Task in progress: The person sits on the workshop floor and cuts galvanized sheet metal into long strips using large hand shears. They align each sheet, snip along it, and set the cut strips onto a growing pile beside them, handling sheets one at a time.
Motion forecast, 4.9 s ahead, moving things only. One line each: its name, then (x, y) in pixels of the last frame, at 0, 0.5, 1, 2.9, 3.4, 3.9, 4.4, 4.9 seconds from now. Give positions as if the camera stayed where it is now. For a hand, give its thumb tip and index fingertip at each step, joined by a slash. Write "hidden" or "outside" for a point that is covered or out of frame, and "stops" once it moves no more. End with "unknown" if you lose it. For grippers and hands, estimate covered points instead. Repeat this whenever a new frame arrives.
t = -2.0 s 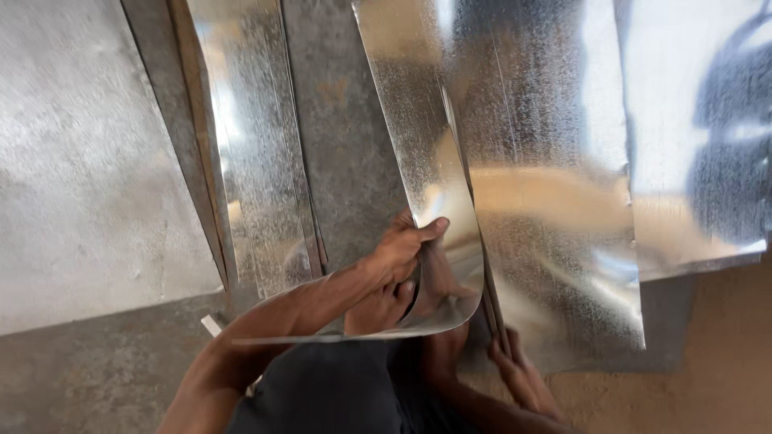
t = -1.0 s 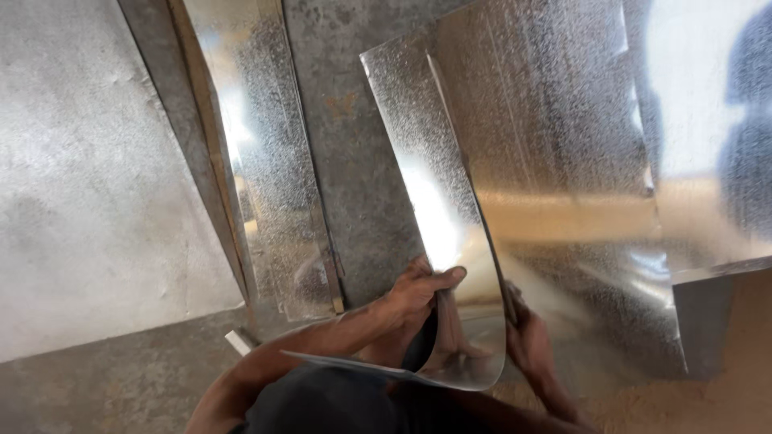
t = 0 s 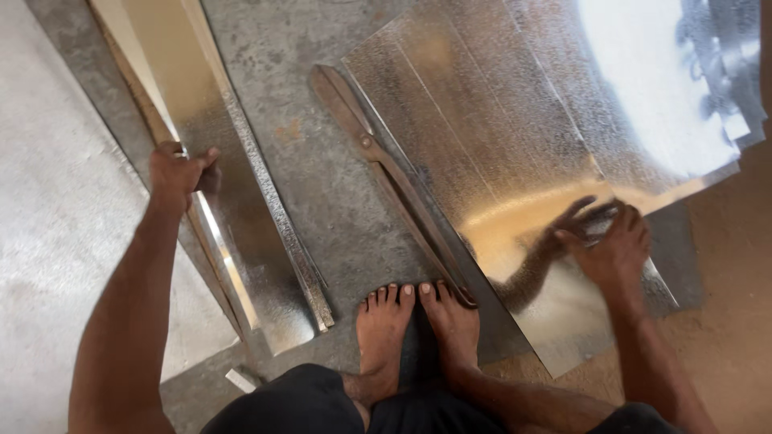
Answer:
large rusty hand shears: (388, 178) (388, 178) (388, 178) hidden hidden hidden (415, 214) (387, 182)
scribed galvanized sheet piece: (507, 181) (521, 172) (416, 41) hidden hidden hidden (406, 54) (420, 84)
left hand: (217, 148)/(194, 144) (324, 290)/(299, 253) (318, 280)/(291, 246) unknown
right hand: (556, 234)/(621, 199) (641, 180)/(641, 190) (485, 45)/(529, 5) unknown

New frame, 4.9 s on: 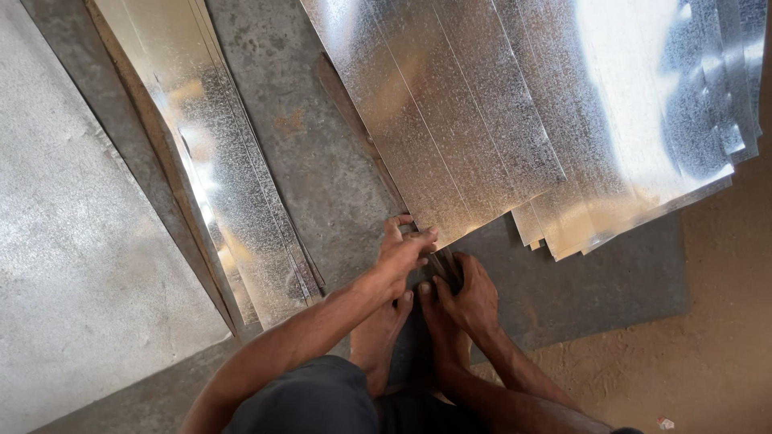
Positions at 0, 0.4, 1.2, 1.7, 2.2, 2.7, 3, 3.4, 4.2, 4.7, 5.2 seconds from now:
large rusty hand shears: (392, 187) (391, 166) (475, 286) (468, 268) (469, 265) (468, 263) (469, 265) (467, 265) (464, 251) (456, 239) (442, 205)
galvanized metal strip: hidden hidden hidden hidden hidden hidden hidden (396, 175) (396, 179) (397, 190) (398, 196)
scribed galvanized sheet piece: (434, 90) (486, 104) (415, 113) (439, 132) (446, 144) (451, 145) (450, 147) (476, 162) stops
left hand: (433, 231)/(413, 220) (482, 201)/(466, 205) (382, 168)/(373, 158) (408, 183)/(403, 177) (408, 185)/(400, 178) (408, 186)/(402, 177) (410, 190)/(402, 181) (424, 233)/(424, 227) (405, 205)/(404, 198) (420, 242)/(421, 236) (428, 261)/(430, 256)
right hand: (437, 278)/(457, 256) (437, 281)/(454, 261) (434, 311)/(438, 309) (511, 392)/(505, 377) (509, 379)/(505, 376) (510, 380)/(515, 387) (514, 380)/(520, 393) (508, 379)/(518, 387) (507, 357)/(515, 370) (497, 344)/(507, 360) (495, 337)/(490, 307)

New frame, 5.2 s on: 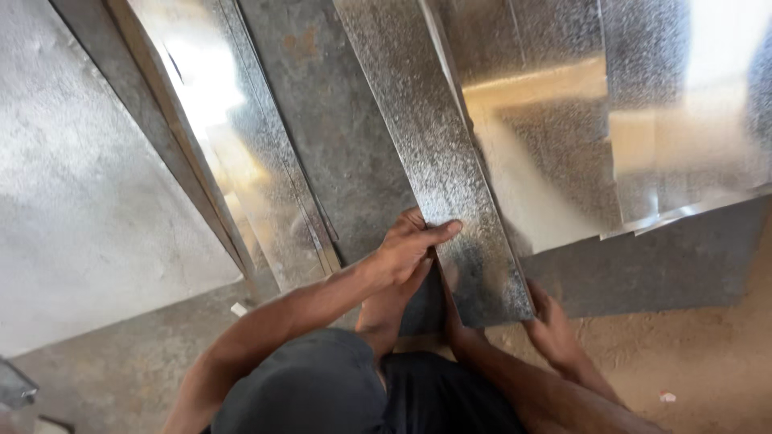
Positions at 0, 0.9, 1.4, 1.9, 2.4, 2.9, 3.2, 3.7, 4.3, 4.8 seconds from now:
large rusty hand shears: (476, 151) (454, 88) (467, 138) (497, 186) (490, 173) (479, 147) (475, 151) (461, 125) (425, 135) (425, 135)
galvanized metal strip: (428, 145) (397, 84) (393, 122) (431, 152) (437, 178) (433, 189) (430, 194) (419, 185) (221, 85) (217, 126)
scribed galvanized sheet piece: (531, 121) (531, 121) (531, 121) (531, 121) (531, 121) (531, 121) (531, 121) (531, 121) (533, 149) (556, 121)
left hand: (454, 225)/(457, 219) (444, 197)/(453, 198) (355, 207)/(374, 203) (440, 141)/(439, 133) (450, 186)/(450, 174) (455, 223)/(457, 204) (456, 220)/(457, 202) (441, 217)/(443, 202) (213, 34)/(184, 21) (436, 248)/(446, 228)
right hand: (515, 308)/(513, 274) (487, 219)/(498, 188) (497, 260)/(509, 264) (524, 296)/(529, 309) (520, 288)/(527, 292) (517, 283)/(517, 265) (509, 267)/(513, 242) (497, 230)/(506, 214) (571, 227)/(634, 204) (683, 185)/(674, 209)

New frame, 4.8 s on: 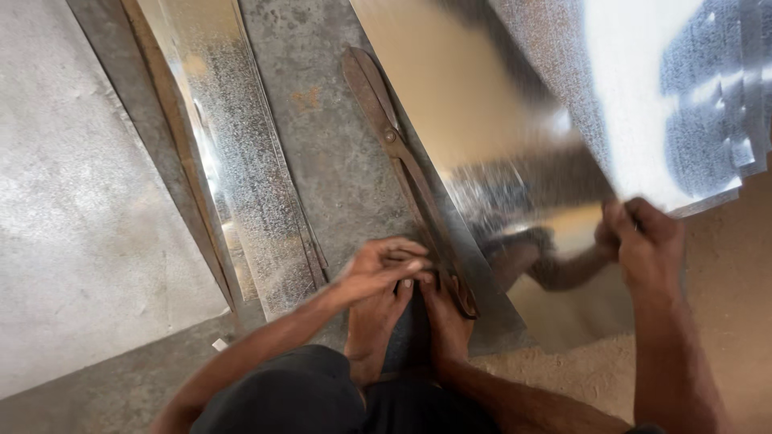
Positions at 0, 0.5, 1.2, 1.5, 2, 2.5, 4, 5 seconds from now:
large rusty hand shears: (404, 175) (404, 175) (462, 244) (465, 246) (455, 235) (451, 235) (458, 232) (442, 170)
galvanized metal strip: hidden hidden hidden hidden hidden hidden (390, 136) (408, 171)
scribed galvanized sheet piece: (507, 151) (378, 104) (404, 69) (406, 94) (421, 107) (424, 96) (448, 106) (448, 106)
left hand: (419, 263)/(427, 251) (379, 197)/(387, 196) (398, 122)/(394, 117) (401, 156)/(399, 145) (404, 171)/(408, 161) (399, 166)/(395, 159) (412, 192)/(410, 185) (433, 244)/(438, 245)
right hand: (610, 209)/(608, 228) (535, 231)/(532, 234) (483, 354)/(494, 344) (478, 353)/(484, 348) (476, 344)/(477, 342) (475, 344)/(482, 358) (484, 330)/(497, 348) (490, 316)/(491, 292)

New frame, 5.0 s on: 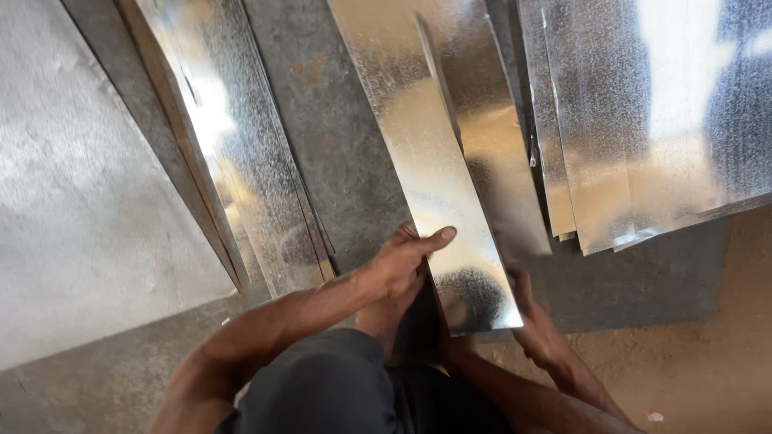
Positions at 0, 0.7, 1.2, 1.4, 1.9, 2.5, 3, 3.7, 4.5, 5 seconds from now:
large rusty hand shears: (461, 151) (449, 122) (442, 98) (449, 96) (471, 194) (480, 192) (477, 188) (473, 162) (424, 154) (424, 154)
galvanized metal strip: (422, 151) (407, 118) (404, 111) (412, 133) (414, 156) (441, 190) (436, 194) (441, 204) (250, 105) (215, 104)
scribed galvanized sheet piece: (485, 121) (485, 121) (485, 121) (485, 121) (485, 121) (485, 121) (485, 121) (485, 121) (479, 217) (489, 184)
left hand: (446, 233)/(452, 233) (441, 218)/(446, 221) (443, 223)/(449, 226) (431, 210)/(443, 217) (372, 240)/(419, 269) (447, 210)/(448, 198) (448, 216)/(449, 203) (454, 249)/(458, 236) (247, 55)/(235, 56) (307, 137)/(275, 115)
right hand: (502, 307)/(505, 280) (493, 283)/(494, 256) (477, 236)/(485, 210) (470, 237)/(483, 217) (501, 304)/(512, 311) (516, 310)/(521, 300) (507, 304)/(508, 296) (505, 266)/(508, 248) (490, 273)/(505, 260) (542, 273)/(559, 280)

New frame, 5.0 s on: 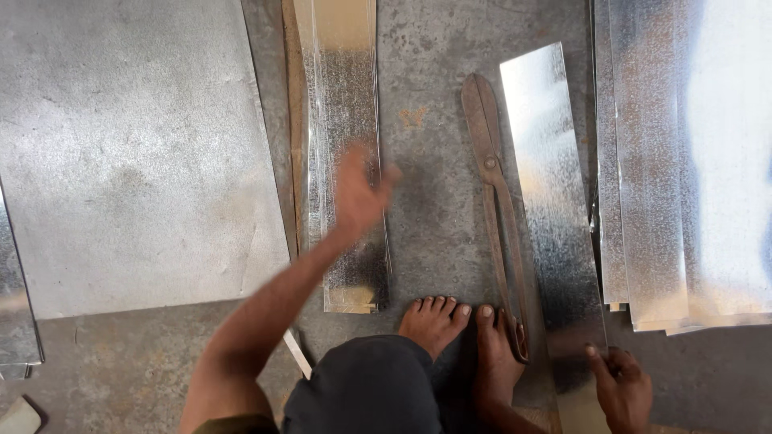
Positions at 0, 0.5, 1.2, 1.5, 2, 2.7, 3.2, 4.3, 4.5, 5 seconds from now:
large rusty hand shears: (497, 205) (497, 205) (497, 205) (497, 205) (497, 205) (515, 300) (552, 321) (540, 281) stops
scribed galvanized sheet piece: (557, 235) (423, 165) (358, 165) (395, 111) stops
wide galvanized metal sheet: (700, 157) (700, 157) (718, 240) (722, 226) (640, 182) (567, 133) (577, 136) (591, 160) (591, 161) (591, 177)
left hand: (398, 170)/(375, 149) (408, 219)/(389, 222) (360, 227)/(325, 190) (452, 248)/(453, 232) (508, 256)/(516, 253) (474, 263)/(475, 259) (494, 189)/(489, 177) (498, 201)/(497, 195) (497, 204)/(493, 195) (495, 254)/(488, 241)
right hand: (587, 349)/(604, 360) (562, 242)/(591, 208) (688, 329)/(692, 326) (697, 319)/(692, 317) (602, 334)/(585, 332) (493, 310)/(517, 297) (480, 330)/(485, 316) (528, 412)/(526, 405) (524, 413)/(525, 431) (527, 420)/(529, 403)

